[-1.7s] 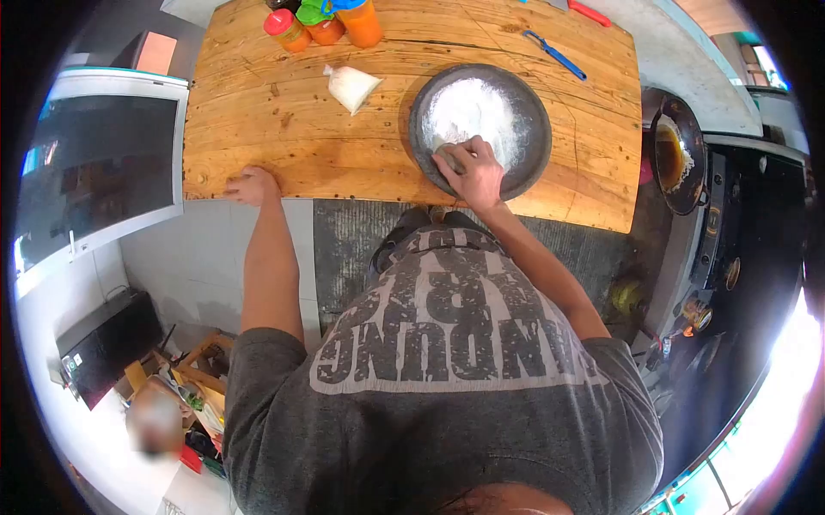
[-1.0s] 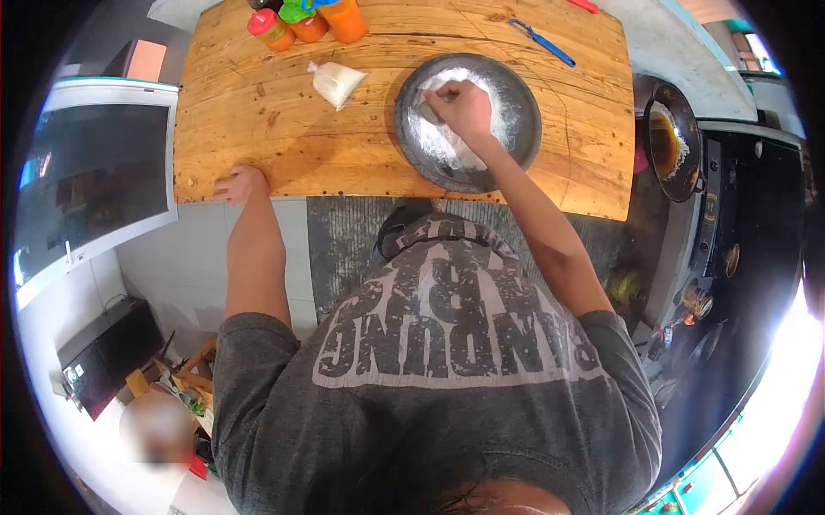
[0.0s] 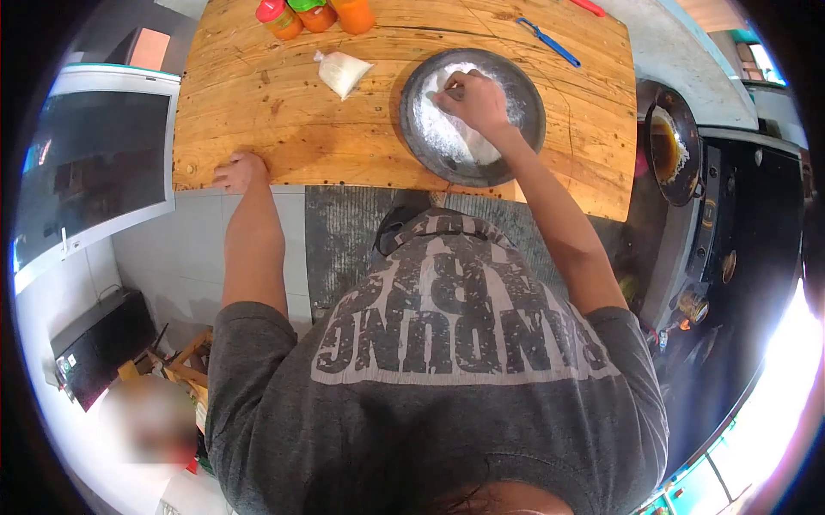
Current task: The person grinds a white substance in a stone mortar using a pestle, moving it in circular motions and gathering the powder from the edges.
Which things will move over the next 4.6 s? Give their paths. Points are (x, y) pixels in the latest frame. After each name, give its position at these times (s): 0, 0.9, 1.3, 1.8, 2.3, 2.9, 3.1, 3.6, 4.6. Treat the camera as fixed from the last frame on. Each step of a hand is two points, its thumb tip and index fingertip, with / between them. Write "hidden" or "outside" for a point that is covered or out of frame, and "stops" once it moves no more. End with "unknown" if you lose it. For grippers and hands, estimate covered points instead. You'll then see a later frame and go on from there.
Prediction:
grey stone pestle: (450, 94) (454, 147) (455, 133) (452, 150) (460, 151) (459, 107) (460, 148) (491, 72) (478, 94)
right hand: (438, 96)/(451, 89) (443, 146)/(450, 138) (443, 135)/(450, 126) (440, 151)/(444, 140) (451, 152)/(456, 142) (448, 109)/(456, 101) (452, 144)/(459, 137) (477, 66)/(487, 63) (469, 94)/(478, 90)

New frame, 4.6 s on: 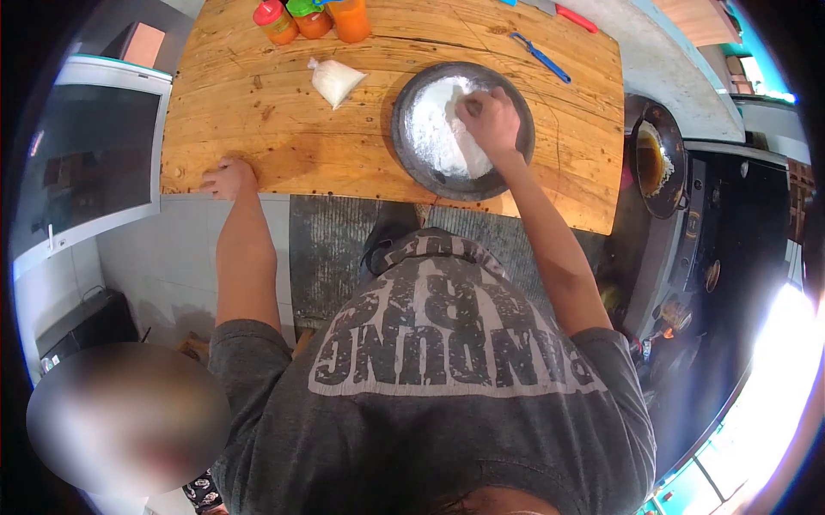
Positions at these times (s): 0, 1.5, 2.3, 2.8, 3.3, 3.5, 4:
grey stone pestle: (469, 108) (481, 110) (470, 112) (472, 110) (499, 109) (505, 145) (479, 133)
right hand: (460, 108)/(469, 104) (470, 109)/(476, 104) (458, 109)/(466, 101) (462, 109)/(469, 103) (486, 105)/(492, 99) (494, 145)/(504, 132) (465, 135)/(477, 126)

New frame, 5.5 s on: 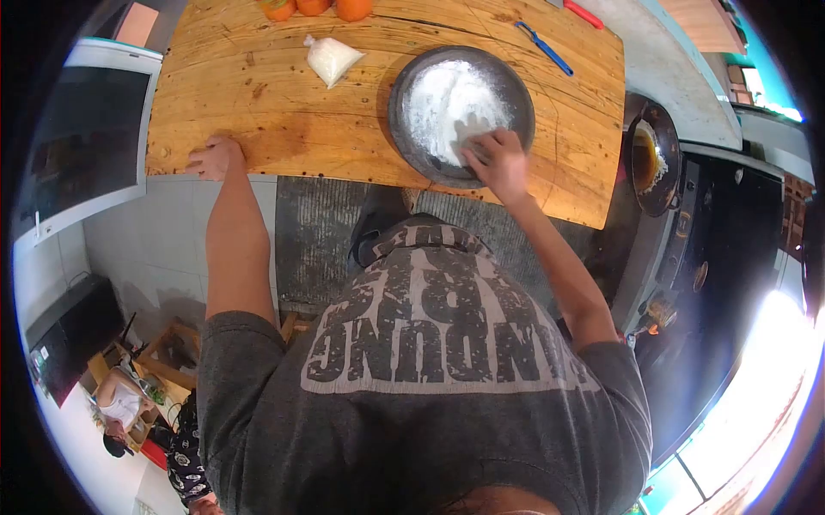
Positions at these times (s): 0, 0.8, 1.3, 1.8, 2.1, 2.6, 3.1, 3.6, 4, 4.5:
grey stone pestle: (476, 151) (480, 156) (467, 151) (468, 134) (481, 153) (475, 143) (474, 135) (475, 123) (454, 123) (455, 112)
right hand: (465, 150)/(477, 142) (467, 155)/(477, 144) (459, 150)/(470, 141) (458, 128)/(471, 121) (473, 150)/(481, 138) (465, 140)/(477, 132) (465, 130)/(476, 121) (467, 125)/(477, 117) (443, 125)/(453, 116) (442, 114)/(455, 102)

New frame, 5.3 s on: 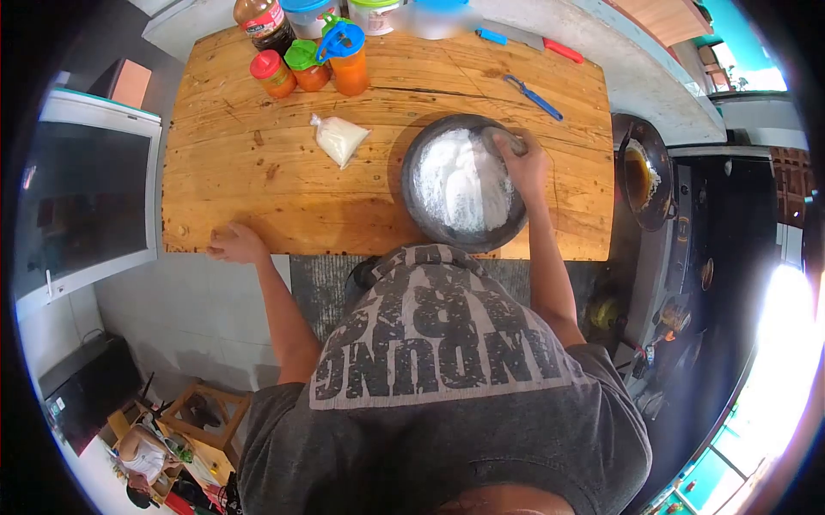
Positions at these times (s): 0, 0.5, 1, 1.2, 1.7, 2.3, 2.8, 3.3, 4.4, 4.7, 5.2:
grey stone pestle: (505, 143) (487, 139) (467, 137) (452, 163) (446, 176) (454, 175) (457, 173) (468, 176) (473, 156) (455, 183) (455, 175)
right hand: (495, 139)/(509, 134) (473, 138)/(486, 126) (453, 141)/(465, 125) (443, 174)/(446, 153) (439, 183)/(442, 166) (449, 188)/(449, 166) (449, 187)/(446, 170) (459, 181)/(469, 167) (463, 157)/(473, 145) (449, 188)/(454, 176) (445, 178)/(452, 165)

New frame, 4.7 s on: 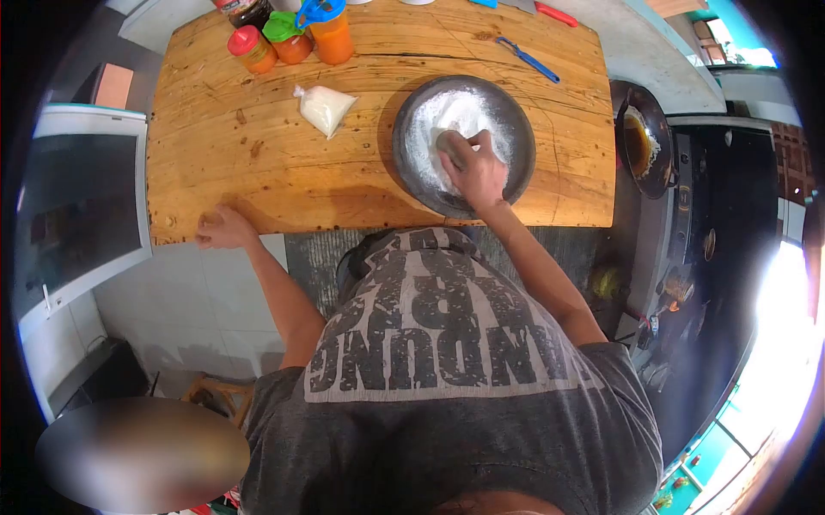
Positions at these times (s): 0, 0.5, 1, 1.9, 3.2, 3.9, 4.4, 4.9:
grey stone pestle: (450, 145) (449, 138) (460, 115) (471, 120) (465, 132) (459, 119) (477, 123) (493, 113)
right hand: (444, 151)/(449, 138) (439, 141)/(446, 127) (448, 118)/(457, 106) (458, 121)/(467, 109) (452, 137)/(458, 123) (450, 119)/(461, 108) (467, 126)/(476, 115) (487, 104)/(492, 99)

